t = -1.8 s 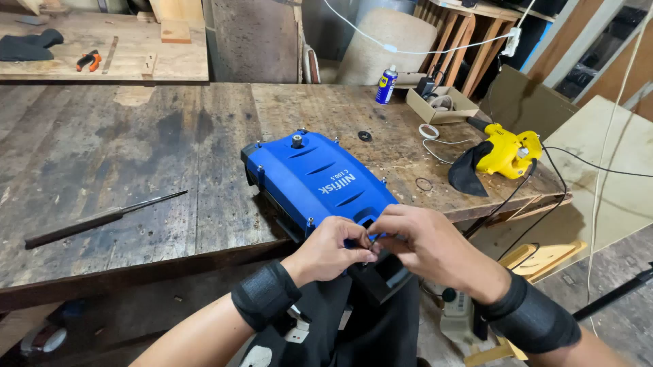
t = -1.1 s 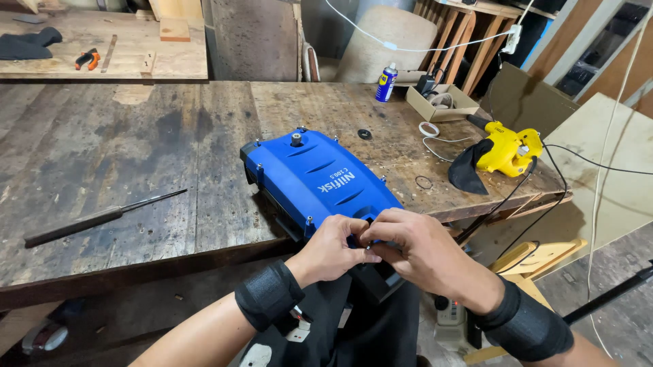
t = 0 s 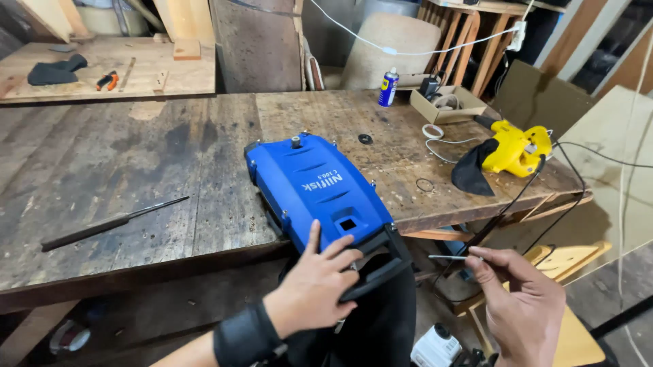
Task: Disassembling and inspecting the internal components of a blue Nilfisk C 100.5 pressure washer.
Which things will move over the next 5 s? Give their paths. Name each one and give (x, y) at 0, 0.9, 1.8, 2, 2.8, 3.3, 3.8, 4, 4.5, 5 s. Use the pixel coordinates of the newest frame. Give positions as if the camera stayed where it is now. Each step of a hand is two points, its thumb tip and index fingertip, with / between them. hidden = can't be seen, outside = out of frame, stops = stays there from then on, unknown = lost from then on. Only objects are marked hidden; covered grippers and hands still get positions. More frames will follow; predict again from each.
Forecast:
blue Nilfisk pressure washer: (316, 192) (293, 176) (295, 175) (296, 175) (294, 175) (295, 182) (299, 187) (298, 186) (299, 188) (289, 188)
small metal hex key: (453, 258) (441, 247) (427, 255) (423, 255) (415, 255) (414, 255) (416, 253) (416, 254) (410, 256) (374, 247)
left hand: (348, 312)/(348, 285) (229, 258)/(234, 202) (312, 270)/(284, 198) (296, 257)/(284, 199) (297, 263)/(280, 201) (311, 260)/(311, 217) (330, 289)/(318, 226) (328, 294)/(314, 242) (313, 295)/(314, 242) (326, 259)/(333, 227)
right hand: (471, 261)/(477, 250) (458, 245)/(462, 241) (445, 248)/(447, 237) (440, 248)/(443, 236) (431, 246)/(435, 237) (430, 247)/(433, 236) (432, 244)/(433, 234) (432, 244)/(433, 234) (423, 246)/(425, 236) (378, 237)/(378, 225)

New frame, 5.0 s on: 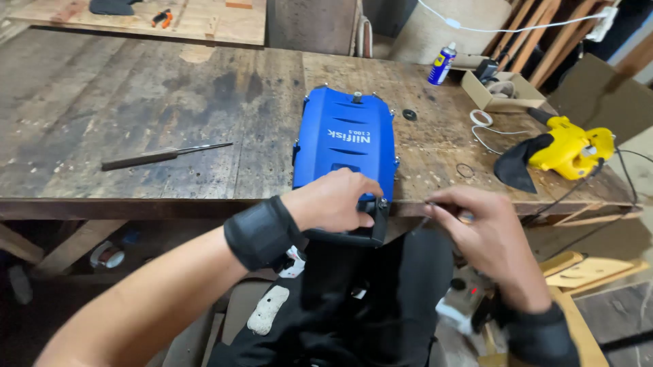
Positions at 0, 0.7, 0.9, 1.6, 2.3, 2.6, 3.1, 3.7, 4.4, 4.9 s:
small metal hex key: (422, 221) (399, 194) (395, 192) (390, 183) (388, 181) (388, 179) (390, 182) (389, 182) (394, 179) (393, 178)
left hand: (368, 225)/(379, 196) (360, 211)/(382, 177) (356, 194)/(379, 177) (352, 210)/(388, 167) (371, 211)/(384, 177) (378, 202)/(375, 184) (380, 205)/(379, 182) (383, 206)/(378, 182) (391, 210)/(384, 189) (393, 206)/(389, 192)
right hand: (430, 212)/(430, 201) (407, 188)/(411, 181) (403, 187)/(407, 179) (393, 189)/(391, 183) (391, 188)/(385, 181) (393, 188)/(384, 180) (395, 187)/(384, 179) (396, 190)/(385, 182) (394, 184)/(402, 186) (393, 186)/(396, 180)

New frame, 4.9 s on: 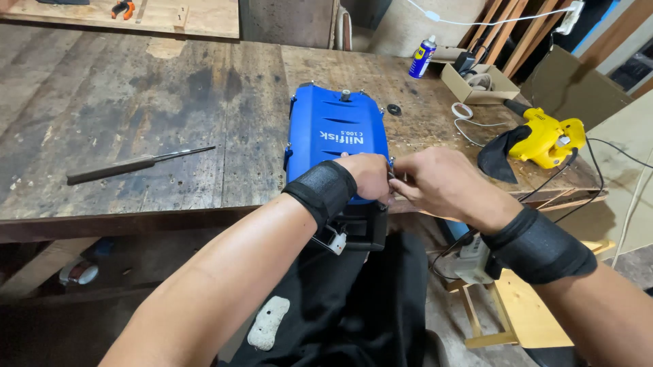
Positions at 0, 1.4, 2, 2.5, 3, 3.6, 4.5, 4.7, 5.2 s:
small metal hex key: (392, 176) (395, 186) (396, 186) (392, 175) (397, 188) (393, 187) (400, 190) (399, 189) (395, 185)
left hand: (389, 204)/(382, 188) (390, 206)/(384, 190) (391, 205)/(381, 195) (362, 192)/(351, 179) (393, 208)/(372, 175) (391, 208)/(378, 178) (388, 171)/(369, 151) (392, 205)/(377, 176) (392, 209)/(375, 176)
right hand: (393, 185)/(395, 179) (397, 184)/(411, 178) (412, 195)/(401, 181) (391, 178)/(400, 181) (405, 187)/(394, 173) (405, 195)/(393, 178) (411, 195)/(393, 174) (404, 191)/(396, 177) (397, 194)/(397, 180)

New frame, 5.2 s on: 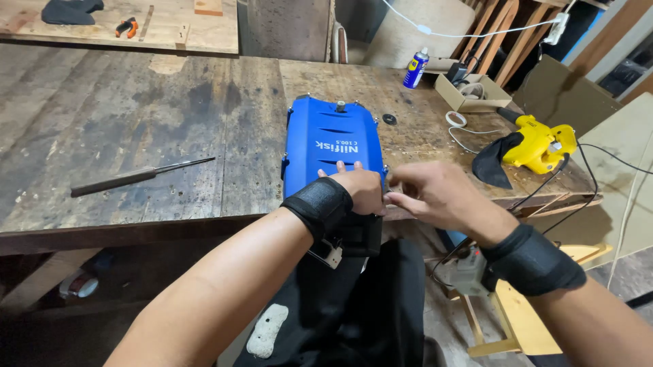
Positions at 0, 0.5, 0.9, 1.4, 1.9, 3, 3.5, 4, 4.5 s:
right hand: (391, 199)/(390, 185) (390, 197)/(394, 191) (394, 195)/(385, 180) (391, 196)/(400, 195) (403, 206)/(391, 194) (390, 198)/(399, 198) (398, 208)/(393, 194) (387, 197)/(384, 184) (394, 201)/(396, 191)

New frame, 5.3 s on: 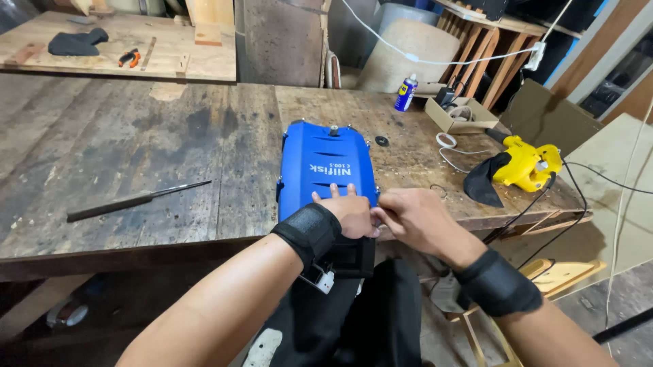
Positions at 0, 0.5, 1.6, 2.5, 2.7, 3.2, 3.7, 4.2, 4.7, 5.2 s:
small metal hex key: (377, 214) (375, 223) (377, 220) (376, 219) (374, 225) (372, 221) (373, 223) (376, 231) stops
left hand: (376, 233)/(363, 204) (377, 240)/(364, 210) (376, 238)/(361, 210) (382, 239)/(363, 207) (379, 238)/(365, 210) (379, 235)/(363, 210) (368, 239)/(361, 222) (372, 219)/(352, 204) (372, 215)/(351, 203) (368, 216)/(358, 208)
right hand: (376, 214)/(384, 214) (385, 227)/(370, 211) (375, 225)/(386, 223) (373, 229)/(383, 220) (384, 237)/(376, 221) (379, 228)/(373, 216) (376, 232)/(373, 218) (337, 275)/(378, 222) (343, 267)/(379, 218) (389, 239)/(378, 222)

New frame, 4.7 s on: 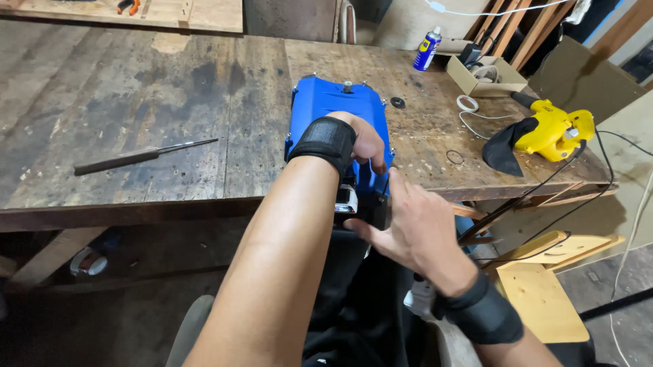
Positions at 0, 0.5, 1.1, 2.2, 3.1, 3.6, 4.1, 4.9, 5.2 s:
blue Nilfisk pressure washer: (341, 138) (339, 139) (332, 133) (316, 130) (313, 120) stops
small metal hex key: (387, 187) (389, 188) (379, 179) (365, 145) (338, 139) (336, 138) (330, 139) (333, 134) (333, 134)
left hand: (383, 174)/(361, 163) (378, 175)/(368, 167) (361, 189)/(357, 177) (252, 202)/(250, 178) (335, 152)/(337, 145) (334, 156)/(334, 148) (332, 159)/(334, 151) stops
right hand: (350, 224)/(390, 176) (400, 199)/(389, 180) (383, 188)/(379, 174) (372, 141)/(368, 133) (342, 138)/(337, 131) (342, 135)/(341, 130) (328, 120)/(340, 129) (332, 134)/(338, 130) (345, 138)/(337, 127)

